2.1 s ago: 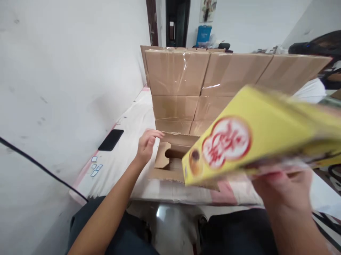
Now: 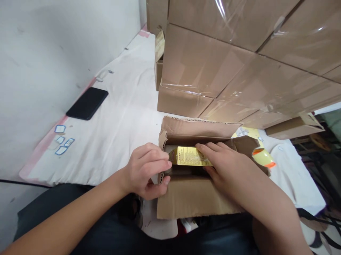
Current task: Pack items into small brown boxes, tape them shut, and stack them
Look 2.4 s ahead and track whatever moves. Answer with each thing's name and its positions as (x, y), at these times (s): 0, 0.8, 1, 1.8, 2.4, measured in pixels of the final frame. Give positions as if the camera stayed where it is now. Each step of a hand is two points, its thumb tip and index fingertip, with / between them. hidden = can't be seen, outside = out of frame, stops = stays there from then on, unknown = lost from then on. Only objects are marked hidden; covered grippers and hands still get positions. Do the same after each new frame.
yellow snack box: (197, 157) (195, 155) (194, 156) (201, 151) (201, 151)
small brown cardboard box: (201, 174) (202, 173) (201, 172) (202, 169) (202, 167)
right hand: (211, 162)/(196, 152) (211, 161)/(194, 150) (209, 161)/(193, 150) (256, 148)/(244, 128) (225, 153)/(226, 133)

